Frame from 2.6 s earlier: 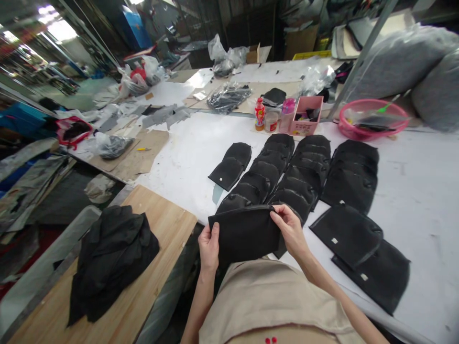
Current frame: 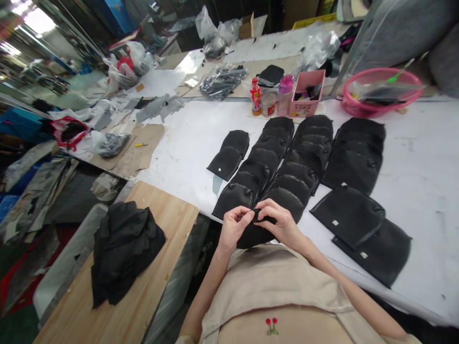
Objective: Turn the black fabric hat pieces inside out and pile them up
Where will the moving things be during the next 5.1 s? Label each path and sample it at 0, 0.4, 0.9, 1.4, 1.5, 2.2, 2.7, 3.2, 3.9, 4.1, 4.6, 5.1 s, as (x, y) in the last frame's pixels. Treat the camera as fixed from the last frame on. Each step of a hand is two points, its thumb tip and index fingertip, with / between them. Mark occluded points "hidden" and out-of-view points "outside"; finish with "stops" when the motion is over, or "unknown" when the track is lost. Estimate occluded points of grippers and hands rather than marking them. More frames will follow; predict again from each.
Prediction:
black fabric hat piece: (255, 232) (256, 233) (263, 233) (263, 234) (263, 234) (265, 233) (262, 234) (261, 226) (255, 226) (256, 224) (258, 226) (263, 233)
left hand: (254, 213)/(253, 216) (256, 213)/(255, 217) (261, 217)/(260, 221) (261, 217)/(260, 221) (259, 216)/(259, 220) (264, 220)/(263, 220) (262, 221)/(257, 225) (244, 214)/(241, 222) (235, 214)/(229, 223) (235, 214)/(229, 224) (241, 219)/(241, 220) (258, 220)/(256, 227)
right hand: (257, 221)/(259, 223) (258, 222)/(260, 222) (264, 216)/(262, 208) (265, 216)/(263, 212) (266, 215)/(262, 213) (267, 217)/(269, 220) (263, 219)/(266, 222) (274, 216)/(279, 220) (275, 217)/(281, 220) (276, 212)/(282, 218) (271, 213)/(277, 219) (264, 229)/(272, 225)

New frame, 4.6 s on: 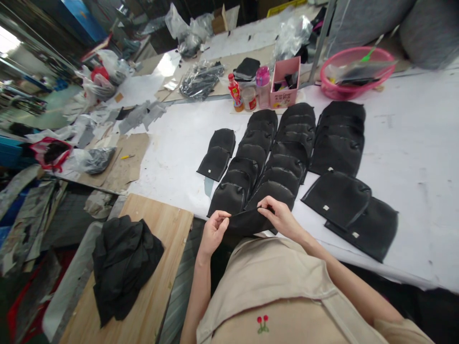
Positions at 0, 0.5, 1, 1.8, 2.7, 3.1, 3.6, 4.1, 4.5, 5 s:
black fabric hat piece: (247, 224) (253, 229) (250, 233) (257, 231) (257, 234) (257, 234) (257, 232) (258, 230) (258, 231) (254, 226)
left hand: (230, 219)/(231, 220) (246, 217)/(246, 224) (251, 215)/(249, 222) (255, 219)/(254, 226) (255, 220)/(254, 226) (255, 220)/(256, 226) (255, 219)/(257, 224) (259, 225)/(257, 227) (258, 221)/(257, 227) (245, 216)/(246, 222)
right hand: (258, 209)/(265, 213) (253, 225)/(260, 221) (253, 224)/(256, 224) (258, 218)/(256, 210) (260, 229)/(261, 223) (261, 230)/(261, 223) (260, 220)/(261, 222) (260, 218)/(262, 220) (259, 219)/(261, 220) (261, 216)/(265, 218)

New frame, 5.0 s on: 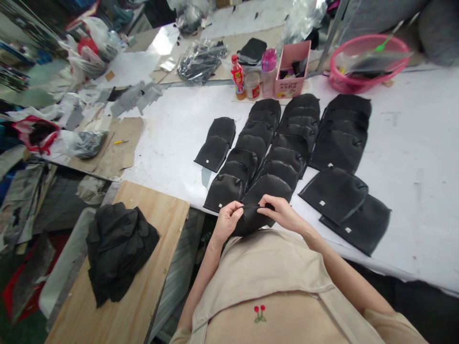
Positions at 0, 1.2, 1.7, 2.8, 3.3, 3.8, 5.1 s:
black fabric hat piece: (334, 195) (334, 195) (334, 195) (334, 195) (334, 195) (335, 192) (260, 192)
left hand: (243, 208)/(243, 214) (228, 203)/(226, 211) (226, 201)/(225, 210) (227, 202)/(229, 207) unknown
right hand: (258, 209)/(263, 211) (265, 201)/(270, 205) (271, 189)/(273, 200) (273, 183)/(270, 190) (289, 194)/(290, 198) (323, 212)/(324, 207) (296, 199)/(296, 194)

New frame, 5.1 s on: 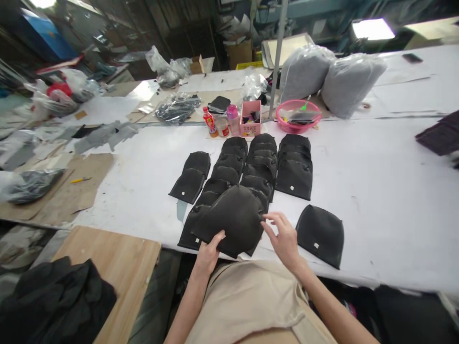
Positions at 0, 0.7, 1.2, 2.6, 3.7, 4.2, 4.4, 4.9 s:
black fabric hat piece: (231, 220) (209, 233) (208, 231) (232, 237) (221, 239) (213, 246) stops
left hand: (224, 231)/(222, 226) (199, 243)/(193, 233) (197, 239)/(191, 230) (214, 237)/(206, 214) (190, 226)/(186, 220) (192, 232)/(194, 228) (192, 234)/(194, 231) (185, 237)/(190, 240)
right hand: (262, 222)/(262, 217) (238, 220)/(237, 222) (240, 228)/(237, 225) (244, 237)/(243, 234) (231, 221)/(228, 214) (244, 219)/(235, 207) (231, 228)/(236, 218) (234, 216)/(241, 219)

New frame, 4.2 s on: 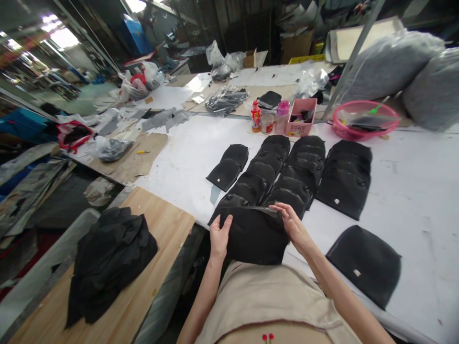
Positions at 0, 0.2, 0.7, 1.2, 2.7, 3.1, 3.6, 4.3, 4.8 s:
black fabric hat piece: (252, 234) (252, 233) (252, 235) (251, 233) (251, 234) (252, 235) (258, 240) stops
left hand: (231, 216)/(232, 214) (231, 219)/(231, 216) (224, 219)/(227, 223) (225, 219)/(226, 224) (225, 222)/(227, 228) (225, 222)/(228, 221) (253, 231)/(250, 227) (251, 231)/(250, 240) (250, 231)/(251, 239)
right hand: (289, 218)/(276, 204) (271, 223)/(275, 216) (276, 213)/(280, 218) (270, 218)/(274, 219) (272, 217)/(276, 219) (272, 215)/(273, 218) (265, 221)/(267, 224) (269, 226)/(275, 228) (267, 224)/(273, 228)

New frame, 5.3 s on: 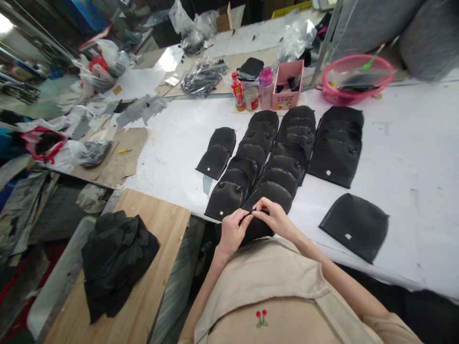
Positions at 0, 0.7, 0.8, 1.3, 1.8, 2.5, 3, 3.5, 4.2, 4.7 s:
left hand: (251, 216)/(253, 218) (252, 214)/(251, 221) (253, 215)/(250, 220) (253, 217)/(251, 220) (256, 219)/(254, 224) (257, 218)/(256, 222) (258, 222)/(258, 222) (258, 221)/(252, 226) (234, 213)/(231, 221) (240, 215)/(237, 220)
right hand: (253, 212)/(259, 214) (252, 223)/(258, 223) (252, 222)/(258, 224) (253, 220)/(258, 217) (260, 218)/(258, 214) (260, 224)/(263, 223) (260, 218)/(263, 218) (256, 218)/(260, 220) (260, 210)/(264, 215) (258, 209)/(263, 214)

